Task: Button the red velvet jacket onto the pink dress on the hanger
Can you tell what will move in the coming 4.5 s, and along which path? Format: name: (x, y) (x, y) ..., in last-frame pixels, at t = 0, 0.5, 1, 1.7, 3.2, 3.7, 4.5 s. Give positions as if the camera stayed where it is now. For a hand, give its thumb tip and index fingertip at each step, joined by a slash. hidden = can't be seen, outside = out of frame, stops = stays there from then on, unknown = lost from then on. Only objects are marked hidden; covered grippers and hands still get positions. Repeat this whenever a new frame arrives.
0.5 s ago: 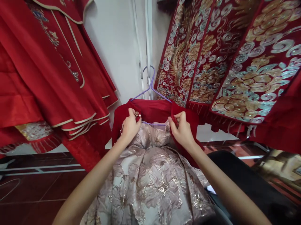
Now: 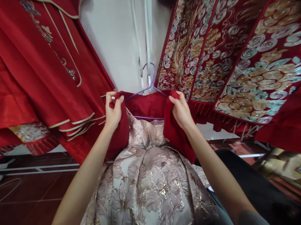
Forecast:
red velvet jacket: (150, 111) (152, 117) (152, 122) (152, 123) (150, 123) (151, 124) (151, 126)
left hand: (124, 100)/(121, 100) (142, 122)/(141, 119) (143, 124)/(140, 119) (146, 123)/(146, 120) (152, 140)/(151, 134) (144, 136)/(152, 137) (146, 141)/(146, 146)
right hand: (168, 101)/(172, 102) (163, 124)/(166, 122) (151, 126)/(151, 121) (152, 122)/(149, 119) (163, 142)/(163, 132) (159, 138)/(160, 138) (147, 146)/(151, 142)

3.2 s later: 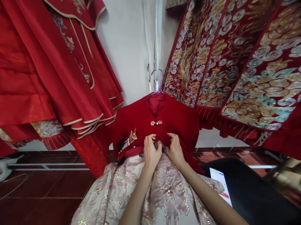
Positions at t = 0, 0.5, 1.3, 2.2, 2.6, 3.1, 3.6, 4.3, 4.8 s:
left hand: (158, 142)/(157, 136) (150, 137)/(158, 139) (152, 142)/(152, 147) (138, 134)/(136, 131) (139, 134)/(137, 131) (139, 134)/(136, 131) (138, 135)/(136, 131) stops
right hand: (168, 144)/(168, 134) (165, 140)/(166, 140) (154, 146)/(158, 143) (154, 140)/(150, 136) (141, 132)/(140, 129) (141, 133)/(138, 131) (141, 132)/(137, 129) (141, 133)/(138, 129) (143, 131)/(139, 128)

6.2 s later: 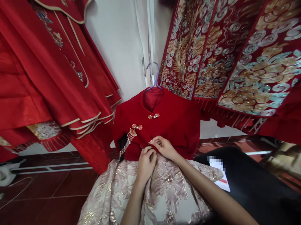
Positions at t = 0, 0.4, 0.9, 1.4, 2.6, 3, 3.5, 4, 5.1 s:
left hand: (154, 153)/(157, 152) (144, 152)/(139, 148) (145, 152)/(143, 148) (145, 149)/(144, 147) (146, 147)/(146, 145) (145, 149)/(143, 146) (146, 148)/(145, 146) (146, 148)/(144, 147) (139, 128)/(139, 127)
right hand: (152, 142)/(152, 142) (152, 144)/(152, 142) (149, 147)/(146, 146) (148, 146)/(144, 146) (149, 144)/(144, 143) (154, 144)/(150, 143) (151, 145)/(148, 142) (150, 146)/(147, 144) (152, 148)/(152, 147)

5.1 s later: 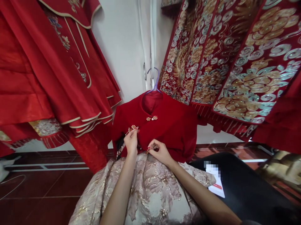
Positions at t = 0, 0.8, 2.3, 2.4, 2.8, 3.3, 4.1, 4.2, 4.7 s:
red velvet jacket: (154, 125) (157, 125) (155, 107) (155, 108) (119, 140) stops
pink floral brocade dress: (147, 187) (147, 187) (150, 168) stops
left hand: (137, 129)/(137, 127) (154, 118)/(153, 117) (137, 114)/(128, 105) (134, 111)/(126, 106) (124, 106)/(122, 111) (130, 118)/(132, 112) (138, 115)/(141, 117) (141, 116)/(143, 119) (120, 108)/(121, 107)
right hand: (150, 149)/(149, 148) (160, 143)/(158, 147) (181, 110)/(185, 104) (181, 107)/(184, 108) (188, 105)/(184, 104) (191, 136)/(192, 137) (193, 112)/(194, 105) (188, 108)/(188, 100) (182, 106)/(185, 107)

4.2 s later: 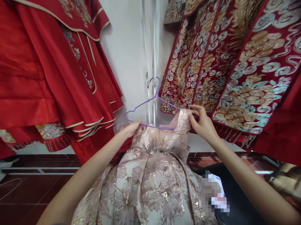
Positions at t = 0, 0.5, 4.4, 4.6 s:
left hand: (142, 122)/(144, 125) (123, 114)/(123, 112) unknown
right hand: (189, 116)/(188, 108) (182, 114)/(186, 115) unknown

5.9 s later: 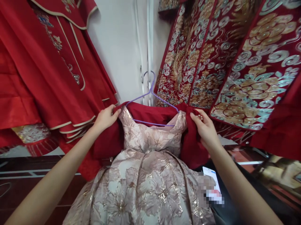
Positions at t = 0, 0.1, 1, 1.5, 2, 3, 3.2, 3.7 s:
red velvet jacket: (151, 117) (151, 116) (150, 124) stops
left hand: (120, 109)/(117, 110) (123, 104)/(121, 106) (135, 133)/(137, 130) (143, 132)/(144, 128) (144, 132)/(147, 129) (149, 127)/(150, 127) (148, 127)/(148, 127) (151, 144)/(153, 132)
right hand: (191, 116)/(191, 112) (186, 117)/(186, 115) (156, 132)/(159, 126) (153, 126)/(154, 126) (149, 126)/(149, 124) (151, 136)/(153, 119) (153, 146)/(152, 126) (161, 136)/(161, 131)

